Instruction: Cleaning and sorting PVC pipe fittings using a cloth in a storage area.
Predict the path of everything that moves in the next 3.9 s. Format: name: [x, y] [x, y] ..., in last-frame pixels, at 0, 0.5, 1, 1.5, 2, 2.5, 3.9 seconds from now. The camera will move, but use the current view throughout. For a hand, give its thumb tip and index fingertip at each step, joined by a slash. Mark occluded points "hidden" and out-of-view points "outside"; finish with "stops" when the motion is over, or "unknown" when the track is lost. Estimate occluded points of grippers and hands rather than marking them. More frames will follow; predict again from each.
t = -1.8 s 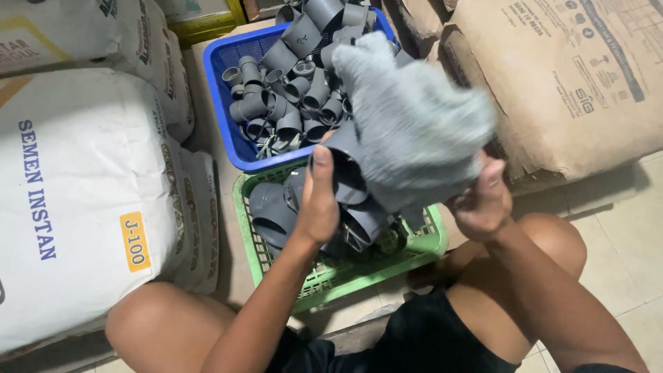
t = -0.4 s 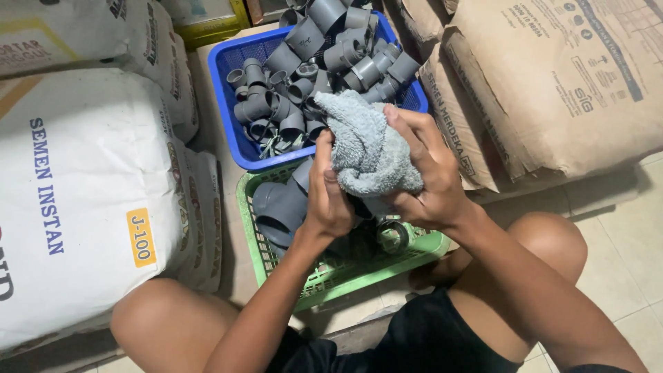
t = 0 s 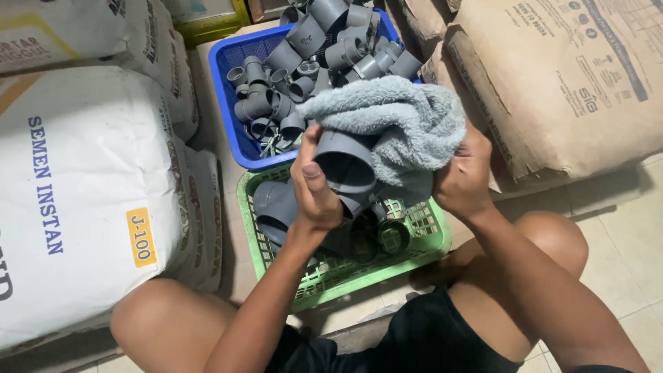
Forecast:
fluffy grey-blue cloth: [402, 122] [353, 171] [368, 143] [370, 154] [369, 122] [419, 82] [361, 145]
tied bunch of grey PVC couplings: [350, 181] [314, 157] [325, 159] [318, 162] [325, 163] [356, 147] [299, 154]
left hand: [306, 163]/[338, 119] [268, 152]/[269, 134] [284, 145]/[315, 116] [261, 139]/[300, 111] [275, 146]/[292, 118] [333, 146]/[333, 108] [284, 164]/[291, 148]
right hand: [419, 144]/[410, 99] [381, 200]/[348, 172] [362, 206]/[375, 123] [405, 176]/[387, 153] [347, 221]/[361, 149] [382, 163]/[405, 102] [387, 202]/[364, 155]

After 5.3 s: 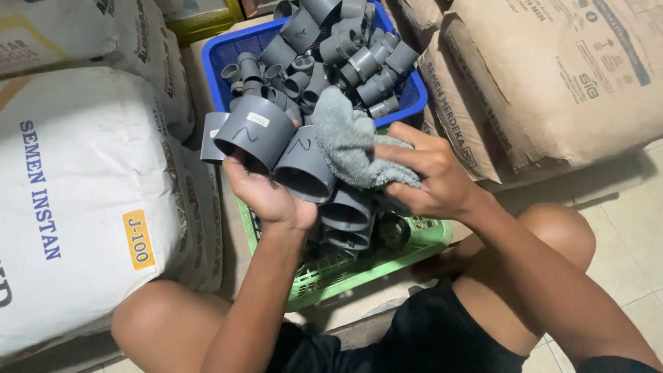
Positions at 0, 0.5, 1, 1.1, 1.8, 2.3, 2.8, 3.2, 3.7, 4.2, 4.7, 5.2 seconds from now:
fluffy grey-blue cloth: [352, 143] [364, 168] [350, 191] [349, 177] [383, 127] [384, 164] [424, 133] [478, 92] [377, 164] [423, 106] [445, 105] [457, 110]
tied bunch of grey PVC couplings: [295, 166] [292, 163] [276, 148] [274, 147] [304, 154] [309, 145] [341, 133] [321, 126] [291, 131] [357, 124] [381, 135] [307, 148]
left hand: [234, 144]/[259, 117] [218, 139]/[256, 118] [228, 140]/[265, 116] [224, 139]/[258, 115] [277, 149]/[301, 132] [307, 186]/[313, 168] [393, 189]/[381, 147] [343, 153]/[342, 122] [249, 126]/[297, 92] [340, 141]/[355, 122] [371, 212]/[359, 141] [277, 159]/[298, 120]
right hand: [388, 197]/[362, 160] [385, 213]/[364, 179] [377, 253]/[344, 204] [380, 231]/[350, 186] [417, 200]/[378, 152] [375, 214]/[377, 152] [415, 152]/[409, 138] [442, 161]/[444, 157] [396, 216]/[377, 163] [398, 133]/[399, 111] [457, 85]/[427, 86] [457, 126]/[442, 105]

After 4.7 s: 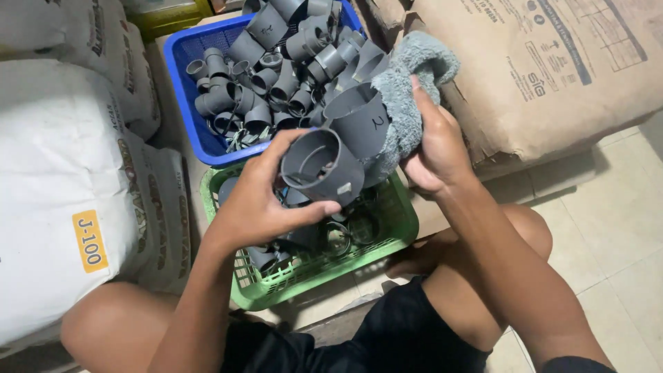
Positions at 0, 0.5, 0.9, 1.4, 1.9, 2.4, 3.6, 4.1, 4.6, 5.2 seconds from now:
fluffy grey-blue cloth: [406, 104] [418, 109] [406, 177] [534, 133] [385, 143] [399, 94] [316, 162] [340, 191] [322, 158] [331, 150]
tied bunch of grey PVC couplings: [342, 135] [263, 149] [285, 175] [408, 117] [285, 164] [274, 172] [261, 167] [279, 169] [283, 176] [269, 173]
left hand: [332, 212]/[319, 141] [230, 161]/[255, 120] [288, 187]/[299, 147] [307, 203]/[300, 117] [257, 184]/[276, 132] [253, 185]/[254, 140] [201, 158]/[247, 129] [251, 149]/[273, 140] [302, 177]/[291, 147] [204, 142]/[253, 122]
right hand: [416, 85]/[389, 85] [417, 125]/[404, 104] [391, 172]/[389, 152] [475, 144]/[461, 131] [347, 191]/[353, 203] [365, 146]/[371, 106] [333, 219]/[298, 174] [354, 195]/[327, 170] [335, 174]/[317, 145] [345, 146]/[323, 124]

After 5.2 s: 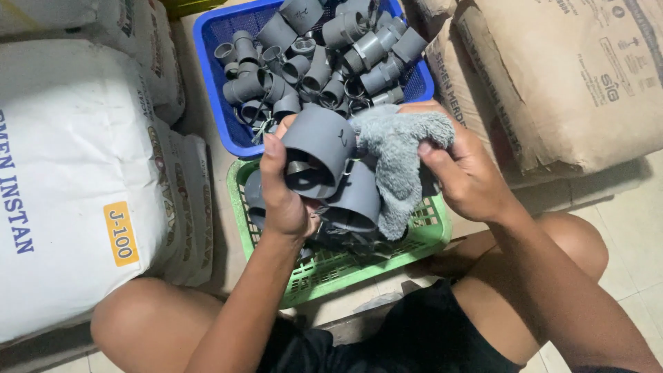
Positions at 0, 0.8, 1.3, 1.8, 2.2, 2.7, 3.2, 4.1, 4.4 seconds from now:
fluffy grey-blue cloth: [399, 155] [464, 97] [412, 130] [384, 160] [378, 163] [383, 150] [361, 180] [371, 176] [364, 186]
tied bunch of grey PVC couplings: [331, 176] [376, 155] [357, 166] [318, 140] [312, 135] [317, 157] [303, 148] [312, 147] [306, 143]
left hand: [272, 140]/[314, 119] [362, 179]/[379, 182] [402, 200]/[389, 177] [352, 157]/[358, 153] [334, 163]/[336, 152] [261, 140]/[296, 115] [262, 139]/[301, 118] [279, 138]/[316, 124] [272, 136]/[308, 118]
right hand: [417, 152]/[392, 126] [436, 147]/[452, 98] [413, 149]/[410, 108] [380, 202]/[374, 156] [390, 215]/[374, 164] [387, 193]/[372, 150] [371, 224]/[354, 183] [377, 210]/[359, 173] [371, 227]/[352, 185]

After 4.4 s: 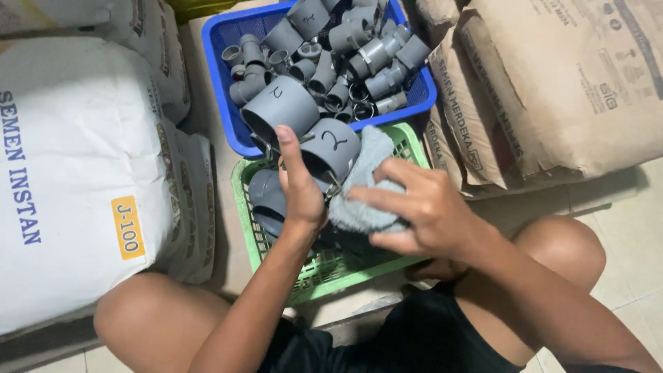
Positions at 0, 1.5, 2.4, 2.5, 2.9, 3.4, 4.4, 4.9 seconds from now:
fluffy grey-blue cloth: [368, 186] [366, 125] [336, 157] [314, 152] [373, 131] [376, 133] [367, 121] [367, 172]
tied bunch of grey PVC couplings: [311, 143] [325, 151] [390, 122] [408, 118] [400, 157] [417, 123] [405, 142] [398, 143]
left hand: [277, 136]/[312, 119] [276, 128]/[333, 105] [329, 137]/[324, 146] [287, 112]/[301, 120] [346, 142]/[327, 97] [368, 164]/[374, 142] [362, 182]/[373, 148] [359, 196]/[374, 199]
right hand: [374, 227]/[356, 185] [339, 249]/[367, 128] [423, 141]/[435, 90] [432, 131]/[447, 88] [372, 151]/[383, 112] [400, 126]/[395, 110] [406, 122]/[432, 77] [404, 128]/[420, 90]

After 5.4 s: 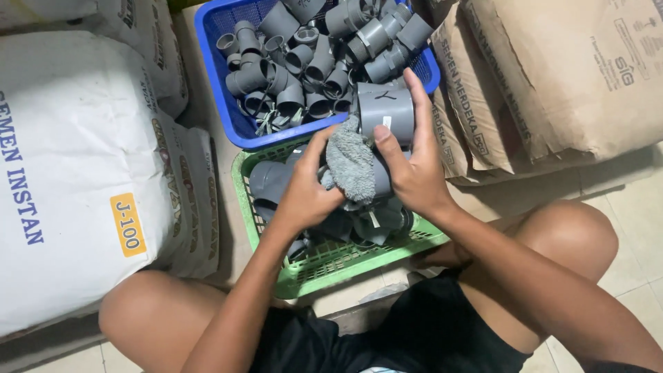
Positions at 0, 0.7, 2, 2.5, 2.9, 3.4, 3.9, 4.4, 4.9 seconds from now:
fluffy grey-blue cloth: [350, 164] [312, 147] [334, 166] [326, 165] [282, 133] [368, 184] [330, 172] [322, 198] [321, 160]
tied bunch of grey PVC couplings: [383, 135] [406, 115] [433, 92] [365, 140] [332, 159] [419, 94] [369, 136] [345, 161] [369, 142]
left hand: [354, 185]/[344, 129] [308, 154]/[301, 122] [327, 159]/[317, 139] [320, 153]/[327, 140] [273, 138]/[280, 120] [353, 196]/[367, 163] [318, 150]/[317, 130] [333, 157]/[317, 160] [327, 168]/[323, 144]
right hand: [381, 134]/[410, 76] [391, 113]/[431, 52] [481, 57]/[478, 23] [362, 141]/[376, 76] [332, 198]/[326, 132] [415, 92]/[443, 33] [367, 153]/[369, 80] [338, 193]/[341, 126] [365, 154]/[369, 89]

